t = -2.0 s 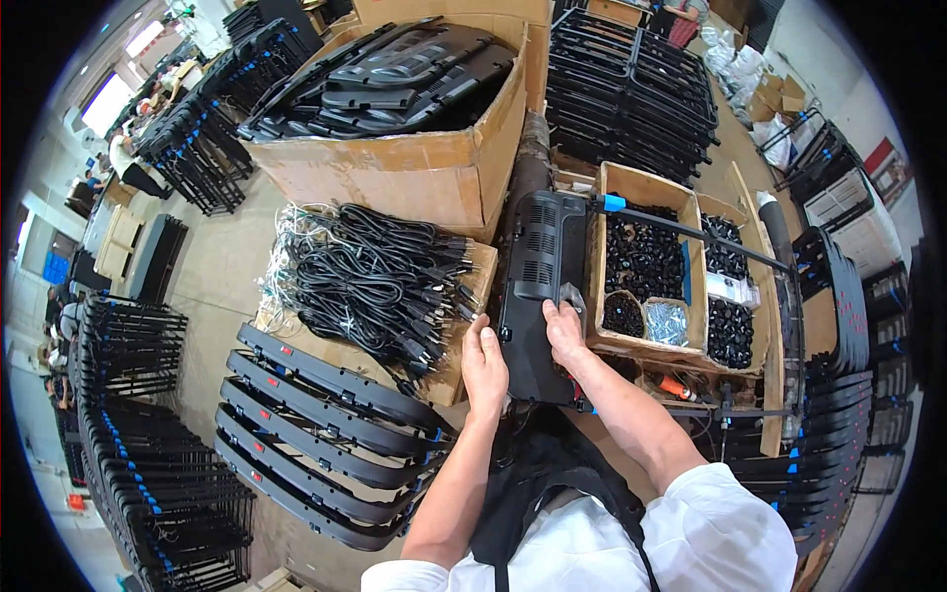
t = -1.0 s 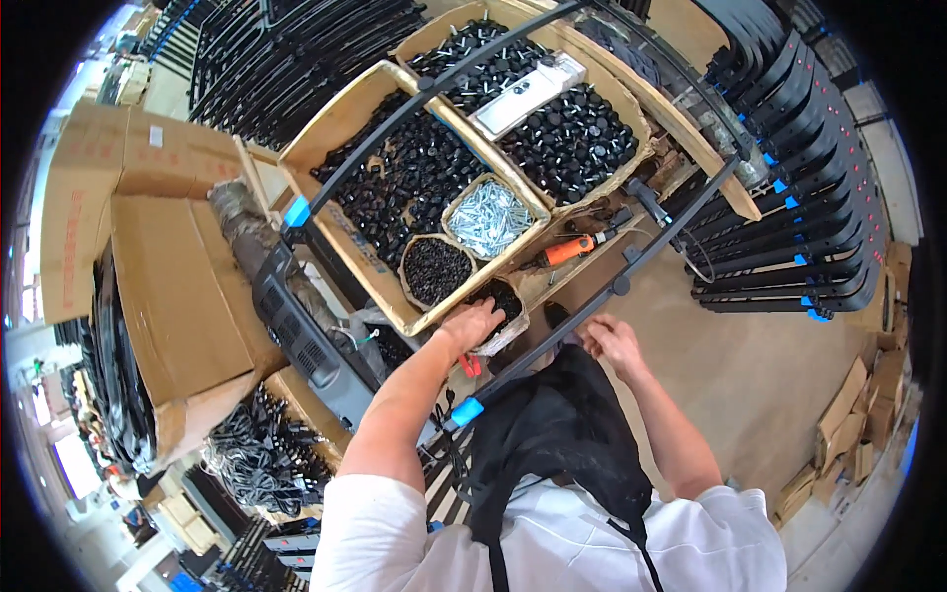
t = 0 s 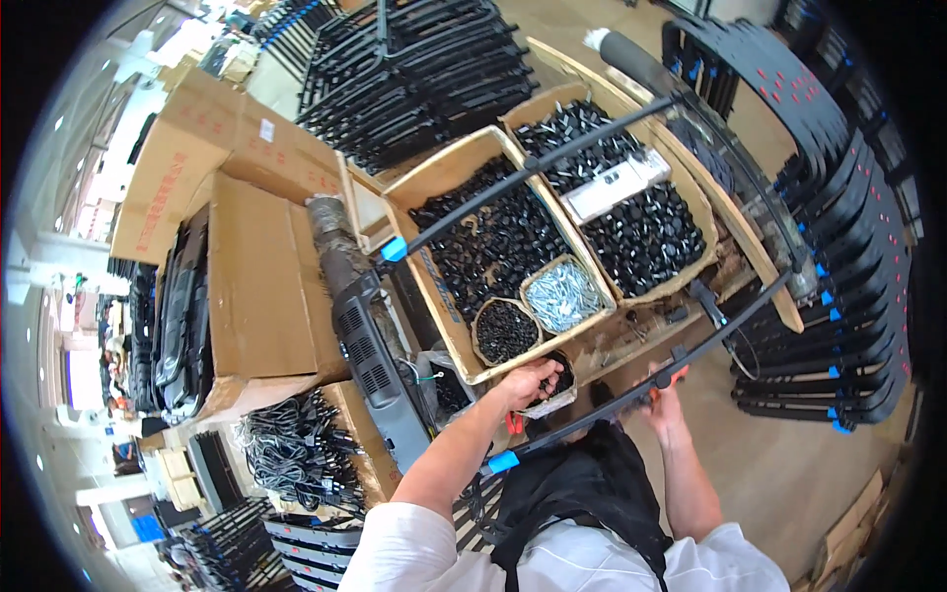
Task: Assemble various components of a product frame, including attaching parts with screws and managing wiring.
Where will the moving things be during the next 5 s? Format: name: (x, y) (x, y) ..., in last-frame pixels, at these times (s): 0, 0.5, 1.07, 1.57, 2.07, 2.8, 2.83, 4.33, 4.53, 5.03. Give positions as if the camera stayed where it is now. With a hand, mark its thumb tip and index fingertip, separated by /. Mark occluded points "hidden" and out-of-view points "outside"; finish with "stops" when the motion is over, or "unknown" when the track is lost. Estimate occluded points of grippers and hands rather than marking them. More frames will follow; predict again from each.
orange pneumatic screwdriver: (666, 382) (650, 431) (554, 402) (474, 388) (347, 385) (344, 390) (344, 389) (514, 511) (504, 497) (482, 485)
handful of small black screws: (546, 385) (545, 380) (513, 417) (470, 404) hidden hidden hidden (520, 490) (516, 485) (507, 488)
left hand: (556, 362)/(562, 371) (548, 357)/(561, 359) (484, 398)/(498, 394) (443, 387)/(457, 380) (397, 450)/(404, 439) (416, 448)/(426, 437) (416, 448)/(425, 437) (494, 471)/(505, 466) stops
right hand: (653, 378)/(650, 368) (625, 440)/(634, 394) (537, 420)/(524, 381) (460, 409)/(442, 370) (350, 405)/(332, 378) (353, 410)/(336, 397) (354, 409)/(337, 397) (511, 519)/(484, 498) (498, 505)/(476, 483) (479, 497)/(464, 483)

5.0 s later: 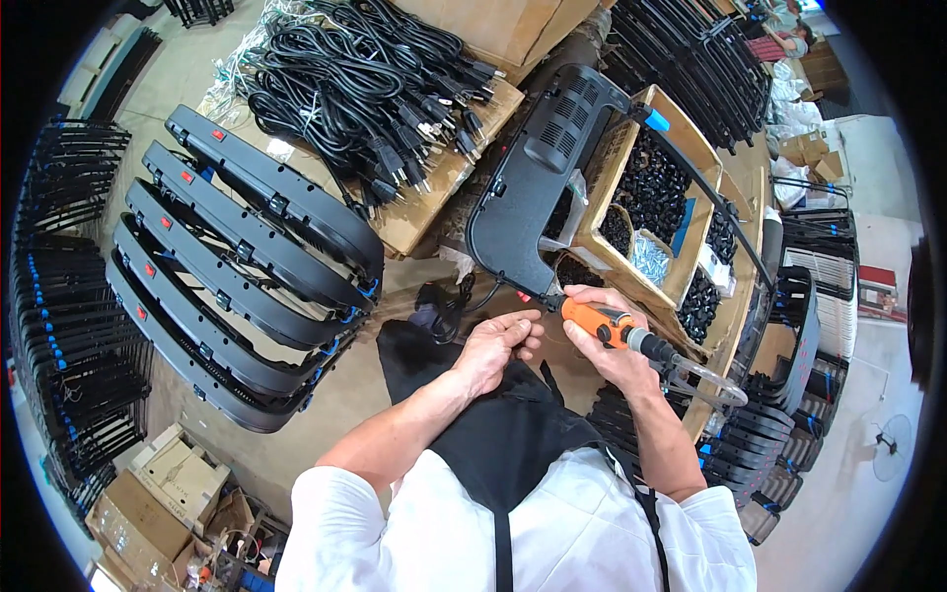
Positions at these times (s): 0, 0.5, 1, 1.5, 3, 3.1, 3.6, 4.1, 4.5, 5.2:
orange pneumatic screwdriver: (604, 323) (612, 334) (592, 320) (561, 301) (550, 216) (545, 215) (543, 212) (675, 161) (715, 140) (713, 119)
handful of small black screws: (525, 338) (512, 332) (510, 311) hidden hidden hidden hidden hidden (626, 159) (635, 148)
left hand: (527, 319)/(540, 317) (517, 299)/(532, 309) (508, 276)/(524, 283) (502, 293)/(513, 293) (508, 245)/(524, 251) (507, 246)/(522, 252) (496, 245)/(508, 252) (542, 166)/(558, 189) (614, 127)/(629, 138) (624, 118)/(638, 126)
right hand: (571, 329)/(576, 303) (574, 337)/(588, 298) (554, 330)/(566, 285) (527, 309)/(529, 277) (515, 228)/(519, 189) (509, 227)/(511, 192) (509, 226)/(508, 190) (641, 172)/(647, 131) (691, 140)/(695, 114) (692, 117)/(693, 98)

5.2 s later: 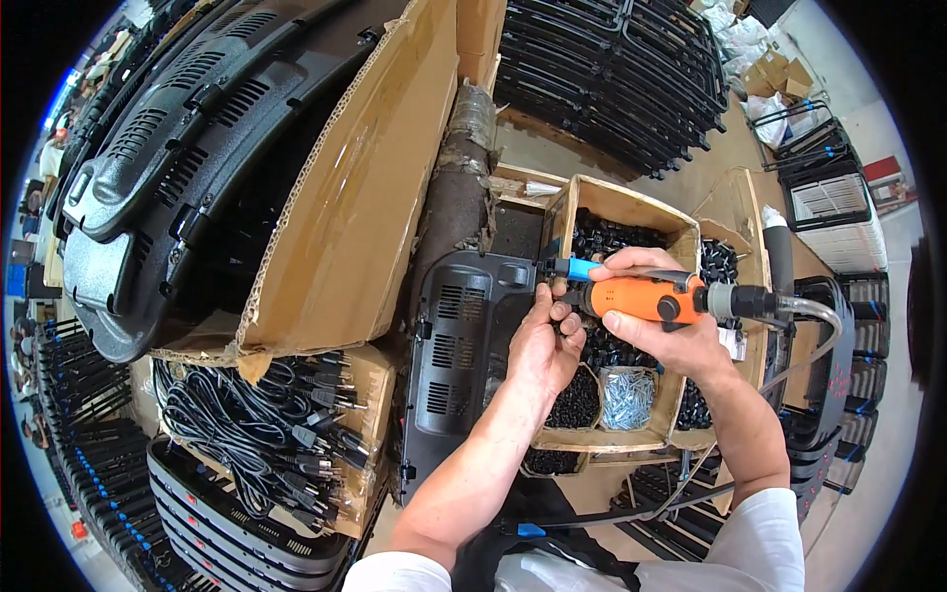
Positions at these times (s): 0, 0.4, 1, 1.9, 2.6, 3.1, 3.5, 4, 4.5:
orange pneumatic screwdriver: (648, 299) (611, 236) (583, 235) (615, 245) (584, 232) (539, 217) (546, 230) (556, 250) (514, 269)
handful of small black screws: (559, 329) (565, 348) (550, 362) (529, 298) (519, 292) (539, 349) (517, 343) (490, 335) (468, 312)
left hand: (536, 285)/(557, 290) (550, 317)/(567, 311) (544, 330)/(560, 325) (502, 265)/(518, 267) (494, 265)/(511, 256) (523, 313)/(541, 314) (500, 320)/(512, 313) (458, 303)/(481, 299) (438, 289)/(451, 279)
right hand: (610, 319)/(612, 263) (579, 259)/(577, 214) (551, 273)/(546, 239) (570, 278)/(567, 218) (537, 267)/(532, 208) (498, 257)/(491, 219) unknown

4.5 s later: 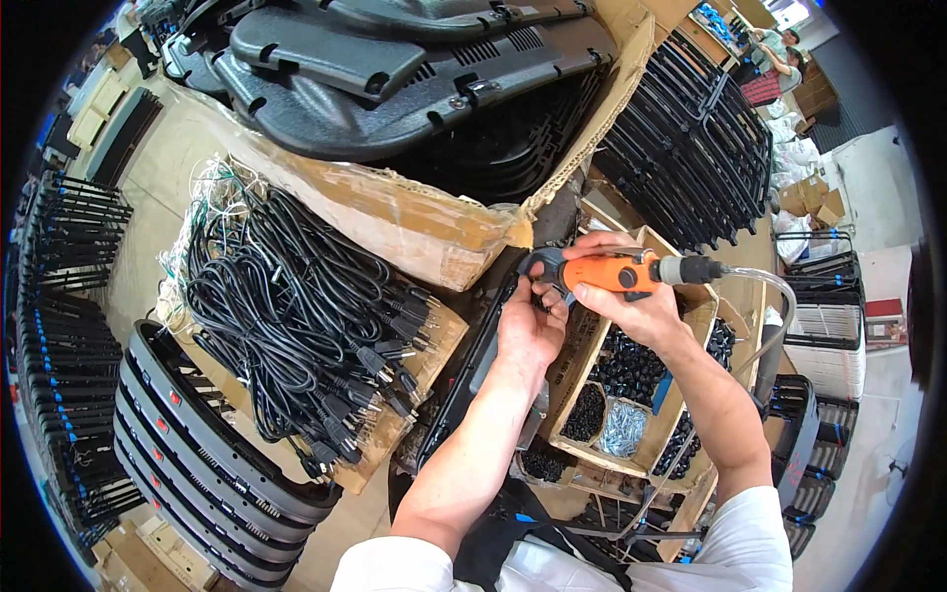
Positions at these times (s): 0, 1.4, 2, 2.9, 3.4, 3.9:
black tube frame with vented plastic cover: (473, 370) (473, 370) (459, 339) (494, 342) (400, 481) (157, 585)
orange pneumatic screwdriver: (614, 274) (723, 494) (603, 535) (606, 473) stops
handful of small black screws: (540, 302) (551, 458) hidden hidden hidden hidden
left hand: (520, 274)/(537, 269) (561, 441)/(570, 445) (555, 511)/(519, 499) (563, 523)/(544, 520) (495, 570)/(509, 556) outside
right hand: (579, 291)/(582, 243) (686, 488)/(716, 443) (602, 526)/(602, 519) (678, 300)/(681, 302) (826, 463)/(822, 442) outside

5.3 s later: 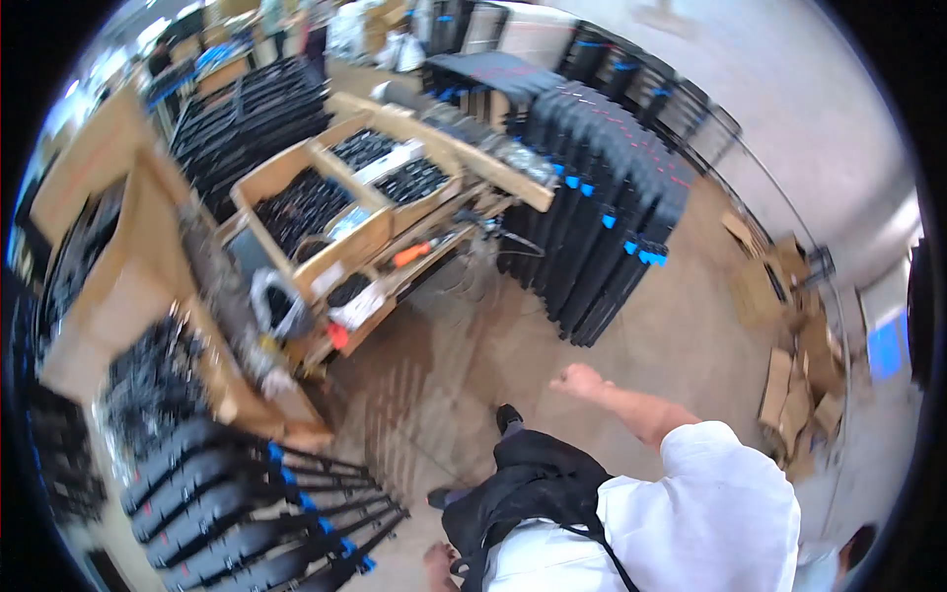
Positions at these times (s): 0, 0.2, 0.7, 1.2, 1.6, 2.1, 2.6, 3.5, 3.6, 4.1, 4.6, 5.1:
black tube frame with blue clips and red switch: (666, 215) (666, 215) (686, 213) (699, 310) (652, 235) (423, 191) (365, 198) (389, 199) stops
black pistol-grip air tool: (481, 223) (481, 223) (481, 223) (481, 223) (481, 223) (481, 223) (481, 223) (498, 234) (507, 232) (558, 131) (553, 135) (552, 142)
left hand: (446, 542)/(447, 545) (420, 518)/(423, 519) (532, 294)/(526, 295) (695, 322)/(688, 333) (655, 248)/(644, 258) (287, 326)/(292, 336) (232, 351)/(228, 360) (346, 200)/(343, 204) (369, 187)/(367, 190) (551, 105)/(555, 116) (550, 118)/(553, 123) (548, 123)/(551, 129)
right hand: (556, 384)/(561, 384) (622, 295)/(625, 300) (688, 222)/(681, 229) (649, 368)/(633, 357) (649, 339)/(626, 338) (631, 184)/(626, 187) (494, 172)/(492, 178) (496, 236)/(496, 230) (509, 235)/(509, 229) (553, 135)/(559, 144) (548, 138)/(557, 147) (547, 148)/(554, 158)

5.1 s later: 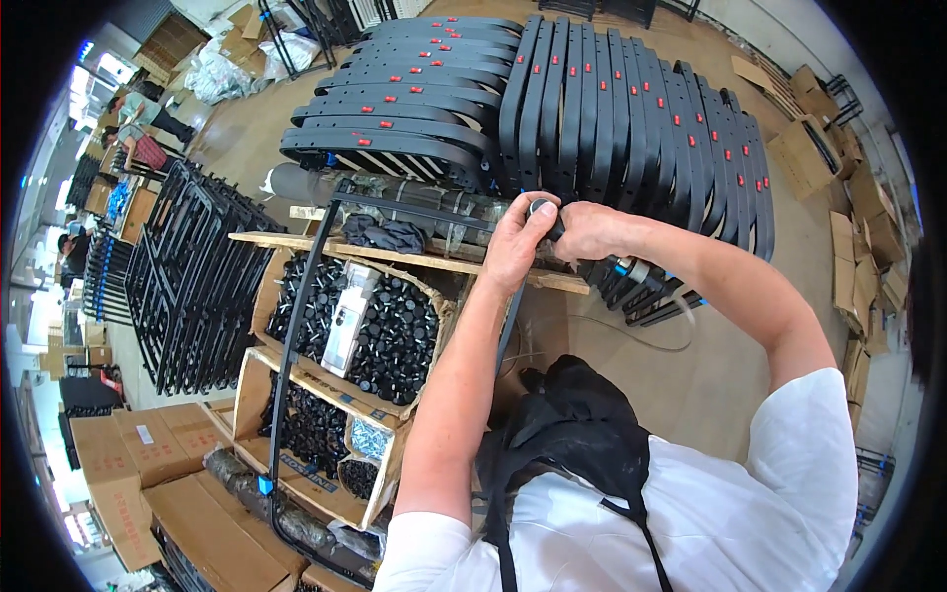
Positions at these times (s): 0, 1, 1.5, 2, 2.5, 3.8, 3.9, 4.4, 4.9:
black pistol-grip air tool: (567, 234) (324, 166) (321, 169) (319, 171) (293, 185) (263, 355) (262, 357) (255, 369) (481, 476)
left hand: (547, 207)/(555, 203) (288, 147)/(301, 145) (287, 154)/(299, 152) (289, 158)/(299, 154) (250, 191)/(262, 186) (229, 358)/(235, 347) (227, 359)/(233, 348) (224, 373)/(231, 361) (445, 474)/(450, 455)
right hand: (563, 255)/(580, 261) (312, 181)/(332, 178) (312, 184)/(329, 180) (315, 186)/(324, 186) (283, 220)/(300, 208) (265, 373)/(277, 366) (265, 372)/(274, 365) (265, 391)/(278, 370) (480, 486)/(505, 468)

